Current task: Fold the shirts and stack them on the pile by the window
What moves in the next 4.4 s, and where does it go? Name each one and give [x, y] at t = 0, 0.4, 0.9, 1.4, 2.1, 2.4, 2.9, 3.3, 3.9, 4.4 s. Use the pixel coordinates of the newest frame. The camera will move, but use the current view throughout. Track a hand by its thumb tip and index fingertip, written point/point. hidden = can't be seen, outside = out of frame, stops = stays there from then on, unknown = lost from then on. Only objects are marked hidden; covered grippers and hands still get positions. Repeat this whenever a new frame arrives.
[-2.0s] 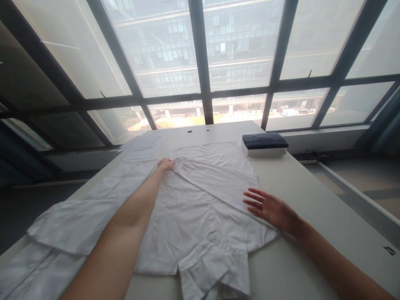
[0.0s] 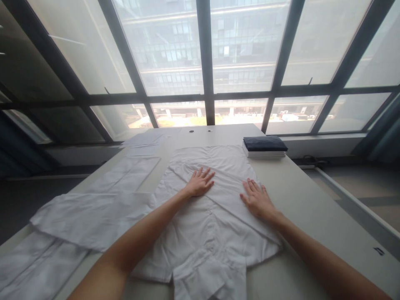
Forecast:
white long-sleeved shirt: [211, 203] [211, 213] [211, 218] stops
right hand: [242, 194]/[244, 182] [246, 205]/[248, 191] [245, 208]/[246, 193] stops

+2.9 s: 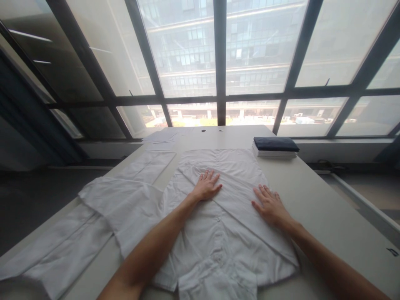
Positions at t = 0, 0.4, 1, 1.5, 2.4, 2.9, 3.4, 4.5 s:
left hand: [222, 185]/[220, 175] [218, 177]/[217, 168] [219, 177]/[218, 167] [170, 183]/[173, 177] [117, 200]/[111, 203] [111, 192]/[99, 176] [186, 182]/[198, 161] [226, 230]/[232, 216]

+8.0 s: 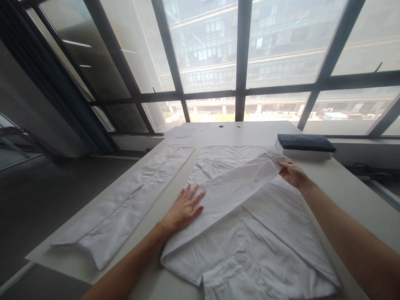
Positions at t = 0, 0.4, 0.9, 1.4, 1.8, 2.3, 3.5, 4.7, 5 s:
white long-sleeved shirt: [239, 203] [238, 202] [238, 202] [237, 201] [237, 200] [238, 200] [238, 200] [239, 182] [238, 180]
left hand: [202, 206]/[205, 192] [199, 204]/[201, 190] [213, 220]/[218, 200] unknown
right hand: [277, 161]/[276, 154] [274, 159]/[274, 152] [247, 176]/[246, 166] [272, 165]/[278, 163] [276, 163]/[279, 163] [253, 165]/[253, 160] [265, 197]/[267, 186] unknown

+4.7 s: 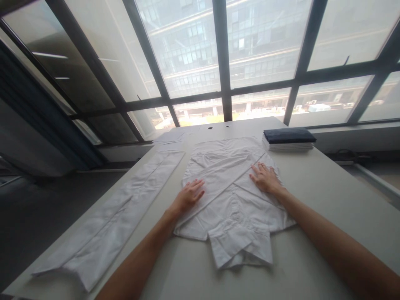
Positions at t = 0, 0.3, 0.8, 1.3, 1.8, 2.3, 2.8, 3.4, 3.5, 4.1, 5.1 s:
left hand: [202, 190]/[204, 181] [194, 188]/[194, 178] [205, 196]/[206, 184] [206, 197]/[206, 186] [197, 190]/[194, 180] [200, 191]/[199, 179] [206, 195]/[206, 183] unknown

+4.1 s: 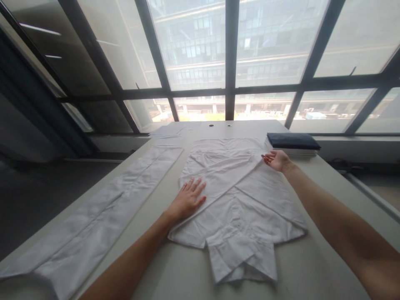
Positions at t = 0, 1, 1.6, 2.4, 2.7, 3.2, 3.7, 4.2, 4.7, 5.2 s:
left hand: [205, 197]/[205, 184] [216, 209]/[222, 194] [204, 203]/[209, 192] [213, 229]/[225, 216] [210, 252]/[232, 243] unknown
right hand: [271, 153]/[267, 151] [261, 206]/[254, 193] [266, 207]/[262, 193] [275, 219]/[265, 217] [277, 249]/[259, 237] [269, 224]/[264, 216] [266, 220]/[259, 208] [254, 242]/[247, 212] [261, 231]/[253, 212] [254, 240]/[245, 228]

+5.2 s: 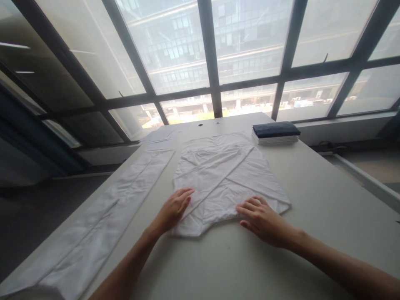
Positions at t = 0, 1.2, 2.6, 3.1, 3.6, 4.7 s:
white long-sleeved shirt: [223, 173] [223, 173] [242, 183] [252, 183] [248, 182] [246, 195]
left hand: [191, 198]/[196, 193] [218, 237]/[226, 210] [186, 192]/[191, 187] [191, 167]/[194, 165] [196, 165]/[197, 162] [175, 242]/[181, 220]
right hand: [242, 222]/[235, 214] [236, 227]/[227, 205] [282, 205]/[284, 216] [295, 206]/[288, 197] [291, 218]/[284, 203] [311, 198]/[297, 188]

